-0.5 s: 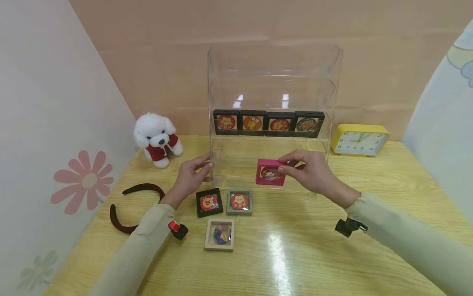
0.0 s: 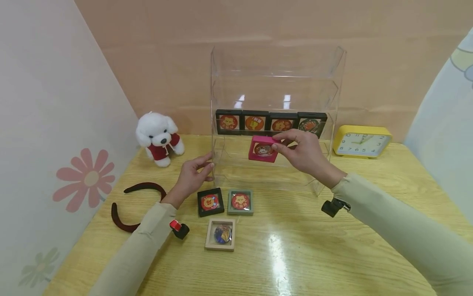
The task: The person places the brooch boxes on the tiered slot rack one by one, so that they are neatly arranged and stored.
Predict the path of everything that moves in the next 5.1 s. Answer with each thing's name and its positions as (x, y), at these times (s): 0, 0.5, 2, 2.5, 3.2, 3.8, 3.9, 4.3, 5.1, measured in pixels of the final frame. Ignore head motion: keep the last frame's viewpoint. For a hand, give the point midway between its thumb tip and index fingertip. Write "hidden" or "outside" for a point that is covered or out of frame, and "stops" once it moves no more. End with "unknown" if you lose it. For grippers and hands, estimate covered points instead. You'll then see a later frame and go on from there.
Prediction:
pink brooch box: (263, 150) (252, 144) (236, 151) (230, 150) stops
right hand: (277, 143) (265, 138) (245, 147) (240, 147) (243, 148) (250, 195) (252, 201) (253, 204) (257, 206)

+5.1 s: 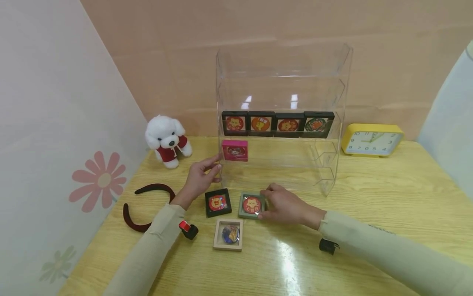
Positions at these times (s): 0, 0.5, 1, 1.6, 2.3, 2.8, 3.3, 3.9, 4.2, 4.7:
green brooch box: (252, 206) (255, 206) (256, 207) (258, 203) (268, 176) (267, 150) (265, 144) (262, 148) (261, 149) (259, 151)
right hand: (264, 206) (266, 210) (268, 206) (271, 200) (281, 172) (282, 144) (278, 139) (274, 143) (273, 144) (272, 146)

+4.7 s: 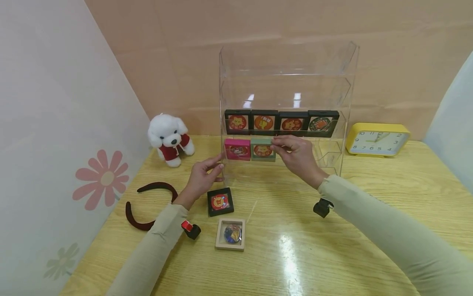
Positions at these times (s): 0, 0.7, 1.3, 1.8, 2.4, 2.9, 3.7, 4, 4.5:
right hand: (275, 146) (275, 147) (275, 146) (273, 151) (245, 199) (242, 217) (242, 231) (241, 233) (246, 234)

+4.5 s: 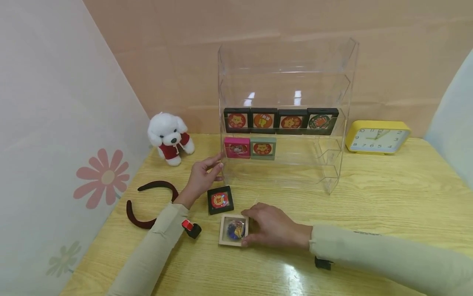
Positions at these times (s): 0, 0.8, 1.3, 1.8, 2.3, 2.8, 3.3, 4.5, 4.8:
beige brooch box: (234, 230) (249, 224) (260, 219) (271, 201) (284, 178) (293, 158) (294, 144) (290, 148) (289, 149)
right hand: (245, 232) (261, 221) (273, 216) (285, 200) (300, 176) (310, 154) (311, 138) (305, 143) (305, 143)

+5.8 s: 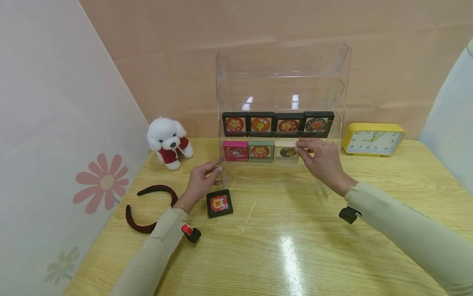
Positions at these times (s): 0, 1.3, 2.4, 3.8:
right hand: (300, 147) (299, 146) (239, 184) (233, 203)

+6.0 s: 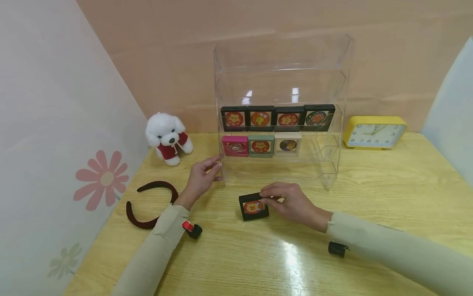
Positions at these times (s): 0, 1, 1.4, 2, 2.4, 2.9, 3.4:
black brooch box: (253, 206) (295, 171) (312, 147) (320, 130) (321, 133) (317, 140) (316, 145)
right hand: (265, 202) (312, 165) (331, 140) (342, 120) (340, 123) (335, 131) (332, 136)

